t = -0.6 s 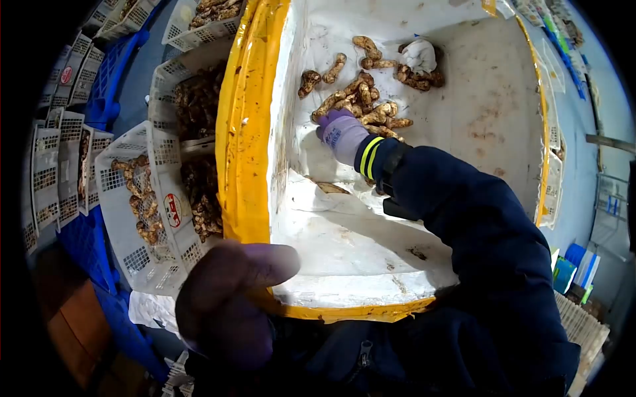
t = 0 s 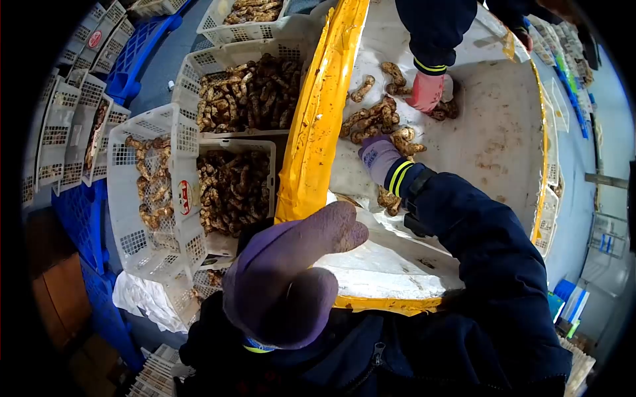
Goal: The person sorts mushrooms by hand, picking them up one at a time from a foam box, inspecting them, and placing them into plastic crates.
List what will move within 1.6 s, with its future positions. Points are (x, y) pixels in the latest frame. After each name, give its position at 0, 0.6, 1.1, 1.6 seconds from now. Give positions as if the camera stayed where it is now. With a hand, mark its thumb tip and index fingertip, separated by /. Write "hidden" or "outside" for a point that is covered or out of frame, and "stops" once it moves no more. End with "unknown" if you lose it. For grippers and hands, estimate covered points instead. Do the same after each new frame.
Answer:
long-stemmed brown mushroom: hidden (494, 244) (468, 342) (467, 366)
left hand: (318, 281)/(333, 208) (375, 324)/(388, 254) (433, 373)/(434, 349) (442, 388)/(443, 369)
right hand: (370, 159)/(369, 155) (559, 206)/(521, 139) (508, 337)/(504, 305) (465, 365)/(465, 368)

